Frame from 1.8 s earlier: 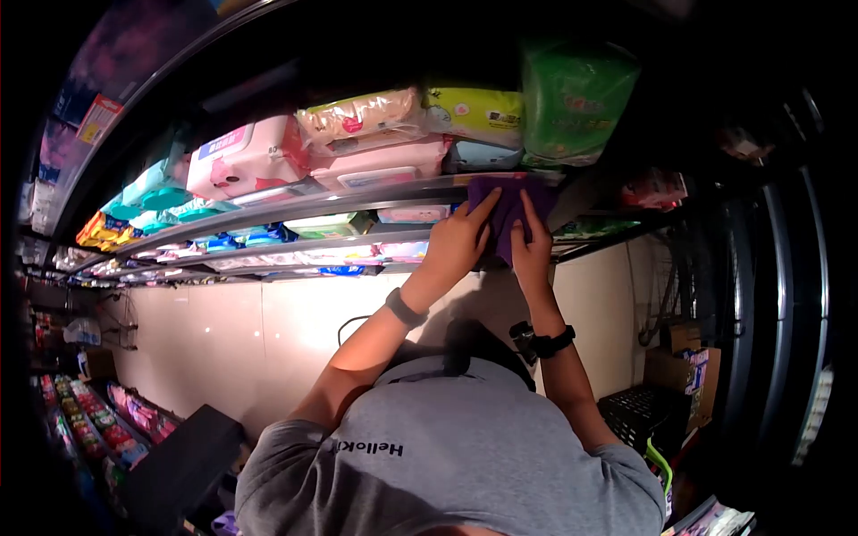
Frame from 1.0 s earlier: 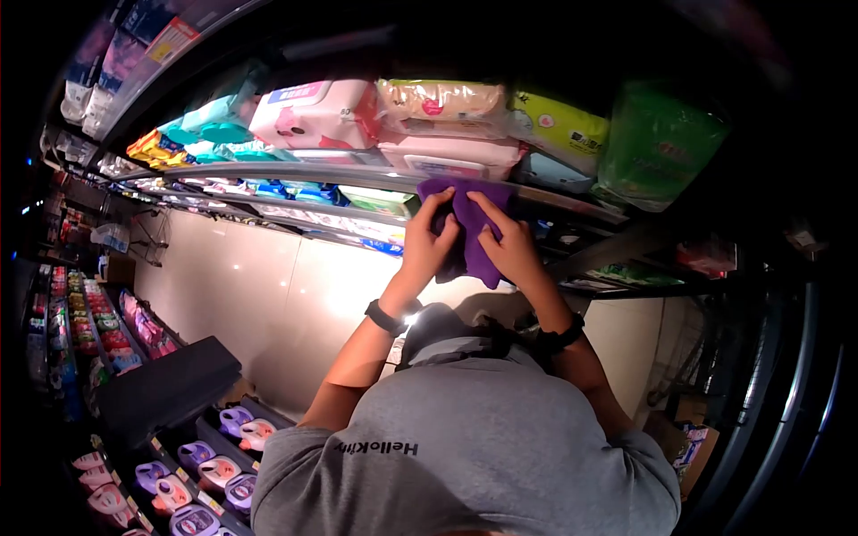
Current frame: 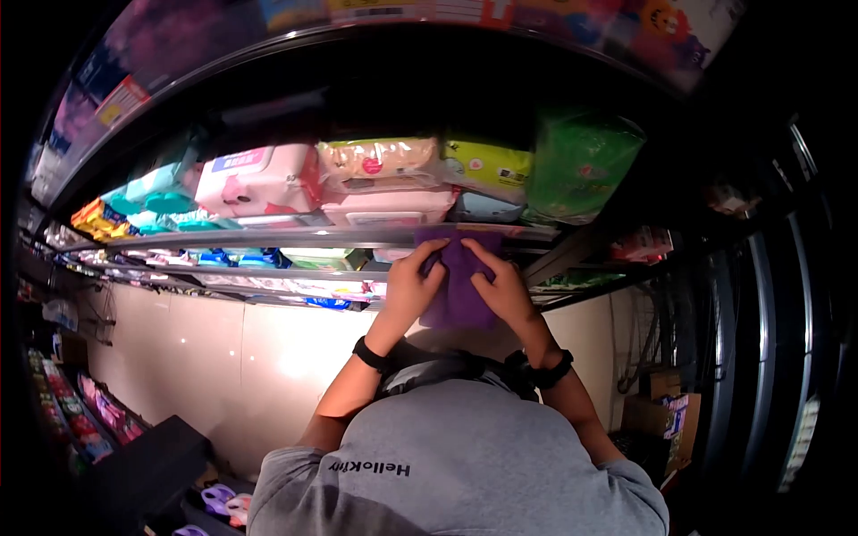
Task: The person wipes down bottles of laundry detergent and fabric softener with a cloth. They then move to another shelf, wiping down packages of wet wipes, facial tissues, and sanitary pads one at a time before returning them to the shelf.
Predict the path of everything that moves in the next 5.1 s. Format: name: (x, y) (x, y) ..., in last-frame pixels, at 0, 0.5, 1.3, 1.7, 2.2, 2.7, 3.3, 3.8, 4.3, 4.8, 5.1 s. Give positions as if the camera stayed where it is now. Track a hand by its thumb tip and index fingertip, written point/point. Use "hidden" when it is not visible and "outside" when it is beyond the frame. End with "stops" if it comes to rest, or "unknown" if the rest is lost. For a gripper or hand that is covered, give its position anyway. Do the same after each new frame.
purple cloth: (457, 275) (400, 260) (580, 292) (583, 294) (640, 306) (657, 253) (592, 227) (600, 192) (595, 237) (553, 243) (584, 261)
green wet wipes multipack: (581, 165) (581, 165) (591, 175) (581, 178) (602, 193) (561, 199) (542, 169) (546, 204) (558, 187) (539, 175) (547, 182)
left hand: (437, 263)/(442, 240) (392, 266)/(392, 243) (586, 131)/(560, 116) (559, 123)/(538, 133) (552, 203)/(589, 161) (518, 252)/(555, 214) (516, 250)/(533, 203) (509, 250)/(539, 215) (517, 243)/(531, 212) (486, 252)/(505, 213) (486, 239)/(499, 201)
right hand: (478, 272)/(467, 240) (414, 291)/(402, 257) (603, 293)/(602, 266) (604, 295)/(605, 273) (636, 318)/(652, 301) (601, 262)/(631, 225) (558, 279)/(599, 218) (598, 220)/(613, 173) (606, 266)/(619, 197) (524, 266)/(564, 214) (559, 273)/(584, 233)

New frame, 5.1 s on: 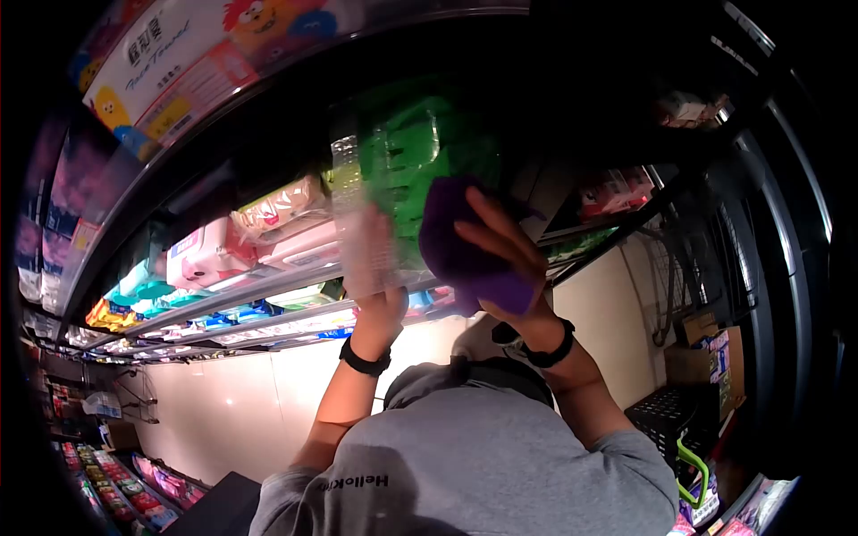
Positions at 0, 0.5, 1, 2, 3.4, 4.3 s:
purple cloth: (472, 245) (471, 180) (444, 246) (474, 238) (267, 209) (327, 133)
green wet wipes multipack: (413, 174) (391, 193) (412, 176) (412, 189) (334, 168) (334, 168)
left hand: (384, 251)/(379, 210) (358, 249)/(349, 216) (354, 245)/(344, 215) (395, 278)/(344, 227) (322, 218)/(293, 191) (310, 219)/(276, 191)
right hand: (451, 266)/(456, 216) (460, 183)/(463, 150) (416, 276)/(411, 227) (450, 259)/(456, 224) (280, 207)/(258, 186) (298, 108)/(299, 88)

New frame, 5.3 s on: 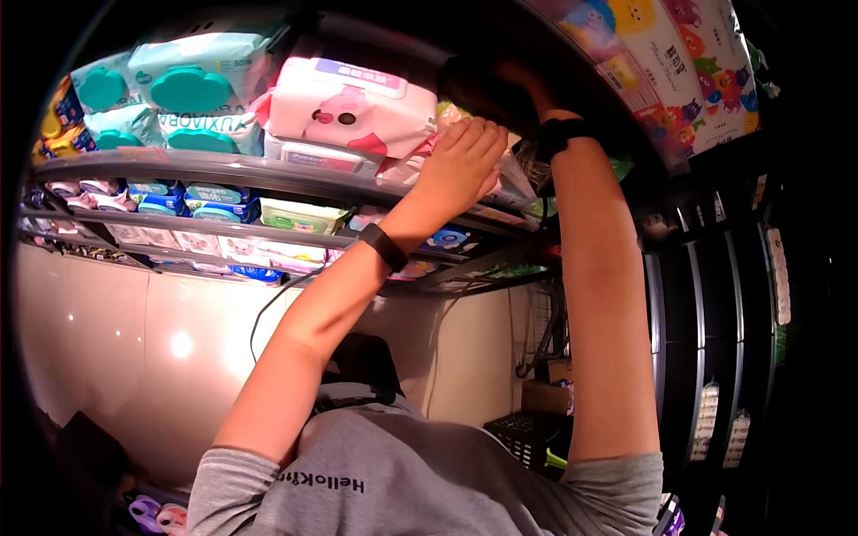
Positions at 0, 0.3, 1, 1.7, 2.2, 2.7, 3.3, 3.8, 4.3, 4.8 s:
purple cloth: (483, 87) (486, 87) (510, 150) (464, 204) (370, 99) (408, 125) (436, 161) (485, 211) (353, 261) (459, 92)
pink and white wet wipes pack: (351, 107) (351, 107) (351, 107) (351, 107) (351, 107) (343, 97) (356, 111) (342, 140) (184, 120) (384, 295)
left hand: (496, 167)/(502, 126) (496, 169)/(501, 126) (475, 195)/(484, 170) (357, 113)/(349, 41) (342, 97)/(335, 78) (322, 124)/(315, 74) (333, 142)/(349, 68) (357, 203)/(199, 128) (243, 248)/(236, 167) (358, 313)/(216, 193)
right hand: (492, 58)/(490, 40) (500, 68)/(502, 49) (502, 169)/(505, 122) (465, 217)/(466, 179) (362, 133)/(328, 75) (393, 165)/(382, 111) (417, 179)/(432, 154) (429, 249)/(448, 197) (335, 282)/(335, 237) (475, 203)/(442, 144)

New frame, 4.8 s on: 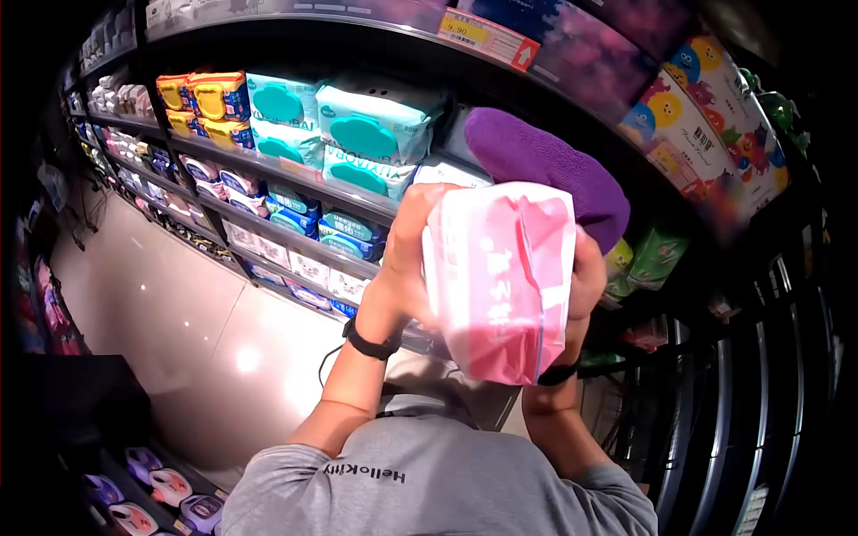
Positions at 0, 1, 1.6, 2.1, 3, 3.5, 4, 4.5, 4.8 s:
purple cloth: (552, 172) (478, 287) (534, 268) (509, 319) (499, 333) (597, 281) (529, 298) (487, 300) (480, 307)
pink and white wet wipes pack: (501, 279) (391, 200) (406, 216) (428, 204) (519, 246) (523, 257) (507, 160) (488, 170) (493, 167)
left hand: (480, 296)/(436, 189) (340, 236)/(373, 183) (371, 256)/(407, 202) (439, 253)/(445, 208) (519, 279)/(467, 186) (516, 281)/(504, 207) (492, 165)/(549, 163) (506, 180)/(507, 140) (508, 180)/(514, 146)
right hand: (559, 236)/(543, 201) (454, 325)/(464, 270) (507, 292)/(492, 276) (546, 316)/(526, 293) (545, 296)/(525, 276) (592, 296)/(564, 259) (569, 295)/(542, 280) (517, 283)/(502, 280) (513, 289)/(500, 288)

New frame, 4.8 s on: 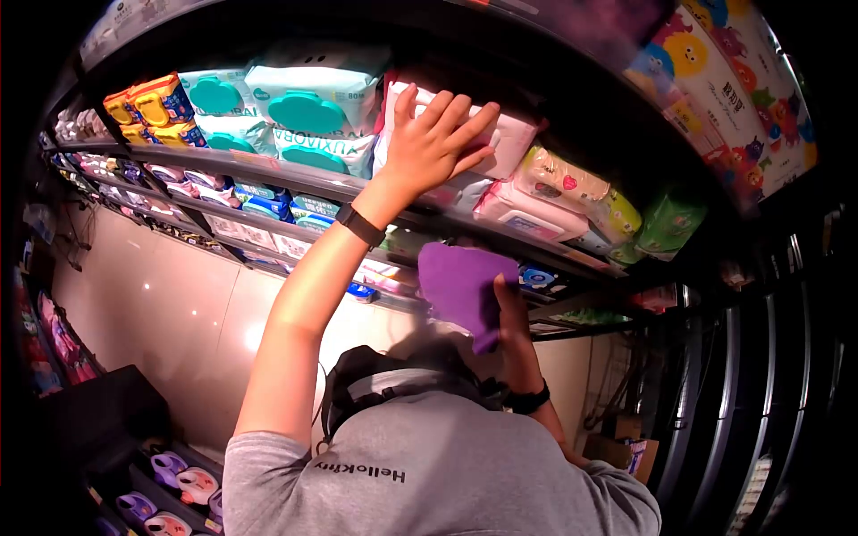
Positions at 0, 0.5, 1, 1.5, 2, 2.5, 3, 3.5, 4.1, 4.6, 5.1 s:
purple cloth: (466, 288) (492, 273) (468, 246) (433, 238) (346, 224) (384, 221) (373, 218) (298, 103) (94, 145) (146, 219) (132, 153)
teal wet wipes pack: (312, 96) (312, 96) (312, 96) (312, 96) (325, 101) (313, 92) (286, 109) (179, 137) (133, 193) (108, 222) (155, 223)
left hand: (485, 143)/(489, 102) (474, 153)/(488, 110) (463, 226)/(458, 169) (380, 207)/(347, 150) (308, 113)/(338, 57) (301, 135)/(317, 65) (285, 154)/(275, 53) (193, 201)/(122, 163) (159, 221)/(83, 202) (81, 286)/(95, 223) (124, 281)/(148, 226)
right hand: (503, 267)/(489, 263) (517, 254)/(498, 249) (491, 232)/(458, 222) (489, 222)/(440, 205) (404, 217)/(365, 193) (437, 208)/(403, 185) (412, 191)/(384, 177) (315, 155)/(330, 98) (90, 163)/(90, 125) (141, 246)/(146, 183) (135, 140)/(123, 167)

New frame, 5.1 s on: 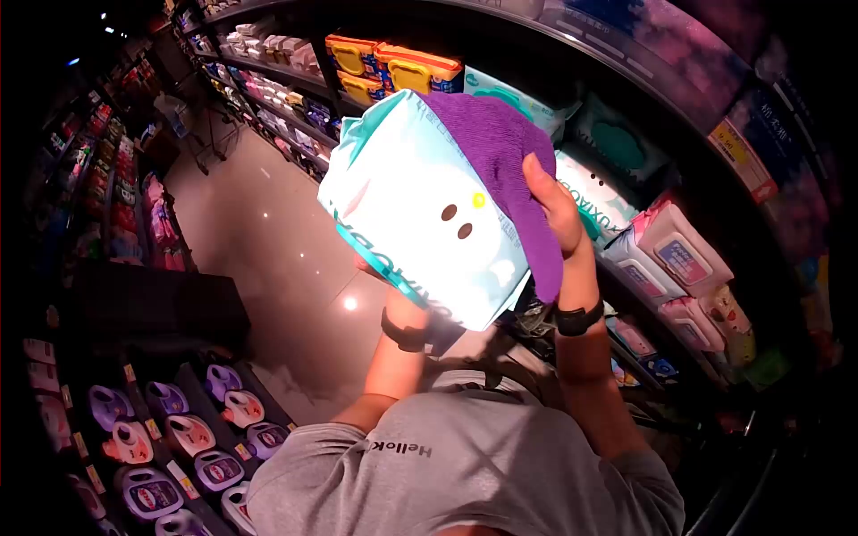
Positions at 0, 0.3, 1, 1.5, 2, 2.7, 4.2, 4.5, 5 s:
purple cloth: (509, 161) (536, 222) (564, 241) (527, 240) (522, 204) (554, 214) (568, 194) (523, 219) (561, 273)
teal wet wipes pack: (426, 208) (435, 201) (436, 176) (438, 168) (479, 162) (490, 166) (466, 120) (462, 111) (613, 189)
left hand: (373, 248)/(427, 210) (371, 232)/(433, 196) (441, 226)/(467, 187) (454, 210)/(438, 165) (445, 210)/(461, 168) (434, 189)/(459, 152) (419, 128)/(444, 111) (398, 126)/(426, 100) (582, 210)/(642, 146)
right hand: (528, 156)/(478, 160) (549, 205)/(504, 201) (547, 254)/(543, 196) (495, 273)/(506, 213) (497, 248)/(490, 193) (535, 228)/(538, 163) (575, 151)/(548, 143) (548, 173)/(534, 163) (576, 246)/(581, 234)

